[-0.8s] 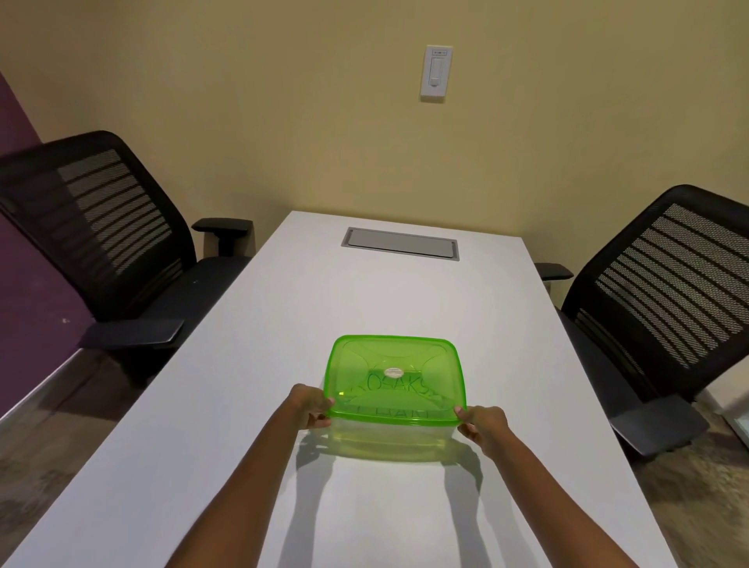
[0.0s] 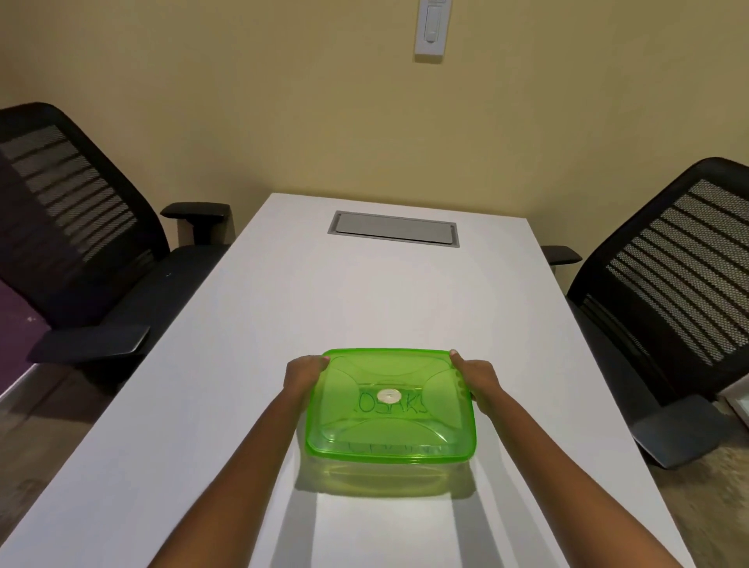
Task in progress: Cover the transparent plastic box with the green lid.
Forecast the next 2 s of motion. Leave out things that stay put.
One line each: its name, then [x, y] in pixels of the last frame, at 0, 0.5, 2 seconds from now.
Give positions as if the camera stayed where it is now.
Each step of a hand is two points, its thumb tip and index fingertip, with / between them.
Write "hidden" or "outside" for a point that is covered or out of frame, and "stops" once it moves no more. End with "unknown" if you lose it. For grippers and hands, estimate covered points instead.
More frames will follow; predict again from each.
left hand: [327, 360]/[322, 362] [329, 361]/[324, 361] [378, 416]/[358, 381]
right hand: [450, 351]/[462, 375] [451, 352]/[453, 372] [408, 416]/[420, 385]

